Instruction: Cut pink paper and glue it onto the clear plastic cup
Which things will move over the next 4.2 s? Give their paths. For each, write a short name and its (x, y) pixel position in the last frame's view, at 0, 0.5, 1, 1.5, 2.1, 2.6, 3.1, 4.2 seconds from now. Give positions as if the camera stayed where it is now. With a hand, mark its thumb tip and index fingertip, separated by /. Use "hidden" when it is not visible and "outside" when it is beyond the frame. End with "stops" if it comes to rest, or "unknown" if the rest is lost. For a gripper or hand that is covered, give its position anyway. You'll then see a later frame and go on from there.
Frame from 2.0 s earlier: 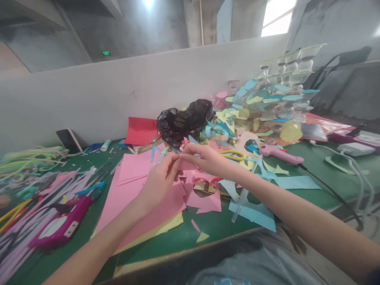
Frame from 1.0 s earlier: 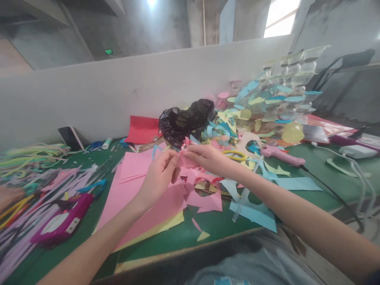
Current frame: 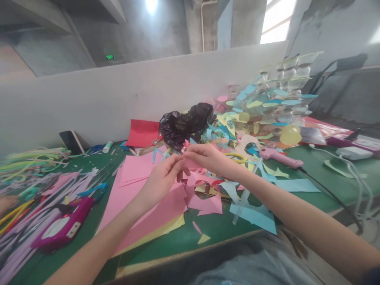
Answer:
small pink paper piece: (183, 156) (183, 153) (185, 151) (178, 155) (174, 155) (175, 152) (169, 141) (179, 119)
red and yellow scissors: (232, 161) (232, 161) (232, 161) (232, 161) (218, 161) (217, 161) (215, 150) (206, 138)
left hand: (184, 160)/(187, 166) (177, 155)/(180, 161) (183, 159)/(184, 156) (181, 157)/(183, 156) (174, 156)/(175, 157) (176, 157)/(177, 156) (171, 144)/(170, 147) (184, 123)/(178, 126)
right hand: (185, 152)/(192, 163) (186, 156)/(191, 157) (190, 151)/(199, 161) (183, 160)/(193, 173) (218, 160)/(226, 161) (222, 167)/(230, 168) (217, 153)/(228, 152) (199, 144)/(212, 151)

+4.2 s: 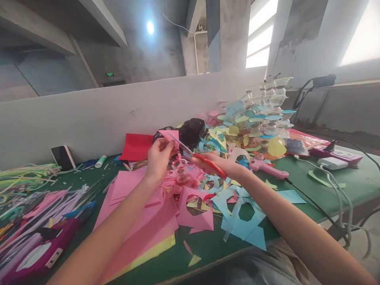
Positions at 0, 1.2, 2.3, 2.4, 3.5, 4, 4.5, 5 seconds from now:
small pink paper piece: (172, 137) (174, 138) (178, 142) (178, 141) (181, 142) (179, 142) (179, 145) (181, 150)
left hand: (176, 140)/(171, 142) (180, 143)/(174, 146) (184, 147)/(181, 152) (184, 146)/(181, 151) (183, 145)/(186, 149) (181, 148)/(182, 152) (181, 151)/(178, 159) (183, 152)/(185, 155)

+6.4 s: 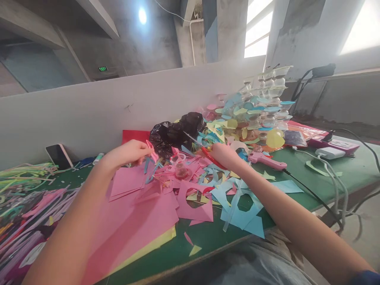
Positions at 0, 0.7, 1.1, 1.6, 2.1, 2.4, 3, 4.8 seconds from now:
small pink paper piece: (176, 152) (175, 150) (171, 140) (190, 144) (193, 143) (195, 145) (179, 152) hidden
red and yellow scissors: (202, 147) (208, 158) (208, 160) (212, 167) stops
pink hot glue gun: (264, 160) (264, 160) (264, 160) (264, 160) (264, 160) (264, 160) (264, 160) (255, 150)
left hand: (157, 152)/(142, 159) (173, 150)/(174, 151) (171, 139)/(167, 143) (187, 141)/(183, 143) (193, 138)/(188, 137) (200, 142)/(193, 146) (176, 158)/(181, 151) unknown
right hand: (200, 152)/(213, 160) (209, 159)/(211, 157) (215, 162)/(212, 158) (190, 146)/(192, 151) (195, 141)/(200, 152) (195, 149)/(204, 152) (181, 147)/(189, 153) (248, 149)/(246, 150)

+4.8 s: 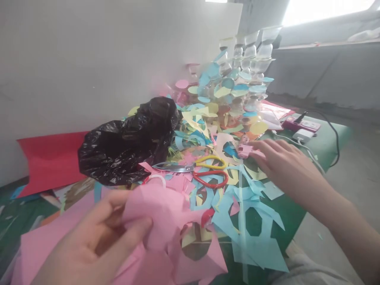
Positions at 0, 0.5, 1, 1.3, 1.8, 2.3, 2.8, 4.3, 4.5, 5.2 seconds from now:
small pink paper piece: hidden hidden (109, 189) (99, 186) (99, 188) (106, 187) (108, 187) (109, 188) (111, 188) (107, 190)
pink hot glue gun: (248, 149) (250, 147) (248, 148) (246, 149) (198, 163) (196, 163) (197, 162) (211, 172) (211, 172) (214, 171)
right hand: (252, 158)/(244, 154) (256, 151)/(253, 146) unknown

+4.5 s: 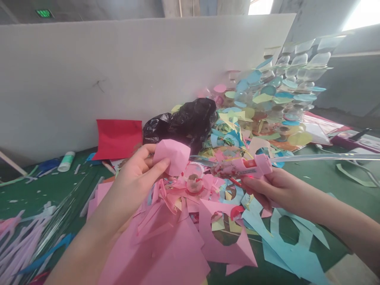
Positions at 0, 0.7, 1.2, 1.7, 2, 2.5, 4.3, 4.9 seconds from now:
small pink paper piece: (172, 157) (170, 157) (169, 155) (168, 155) (167, 155) (154, 147) (178, 164) (174, 152)
pink hot glue gun: (245, 168) (247, 168) (220, 175) (216, 176) (216, 176) (205, 166) (288, 160) (277, 173)
left hand: (171, 157)/(168, 153) (170, 157)/(168, 153) (169, 157)/(166, 150) (167, 157)/(166, 150) (167, 156)/(166, 150) (152, 148)/(152, 143) (167, 159)/(173, 156) (162, 151)/(158, 151)
right hand: (240, 177)/(269, 207) (239, 176)/(266, 207) (223, 183)/(253, 208) (221, 183)/(251, 206) (222, 182)/(252, 207) (212, 169)/(242, 193) (287, 165)/(290, 171) unknown

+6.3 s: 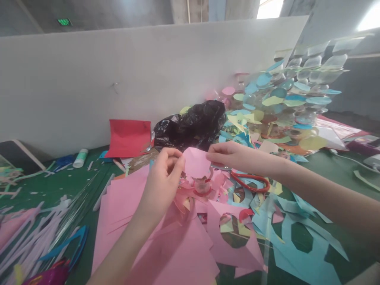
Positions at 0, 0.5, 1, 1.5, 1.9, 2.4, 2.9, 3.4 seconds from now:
small pink paper piece: (197, 162) (202, 170) (202, 171) (202, 170) (202, 171) hidden hidden hidden
left hand: (184, 158)/(182, 160) (188, 167)/(187, 171) (188, 169)/(188, 173) (188, 168)/(188, 173) (189, 165)/(187, 174) (172, 153)/(174, 163) (170, 153)/(173, 162) (167, 151)/(172, 160)
right hand: (204, 157)/(219, 166) (211, 163)/(224, 169) (211, 162)/(225, 169) (210, 163)/(225, 170) (211, 160)/(207, 156) (189, 203)/(186, 160) (187, 204)/(183, 161) (187, 213)/(178, 171)

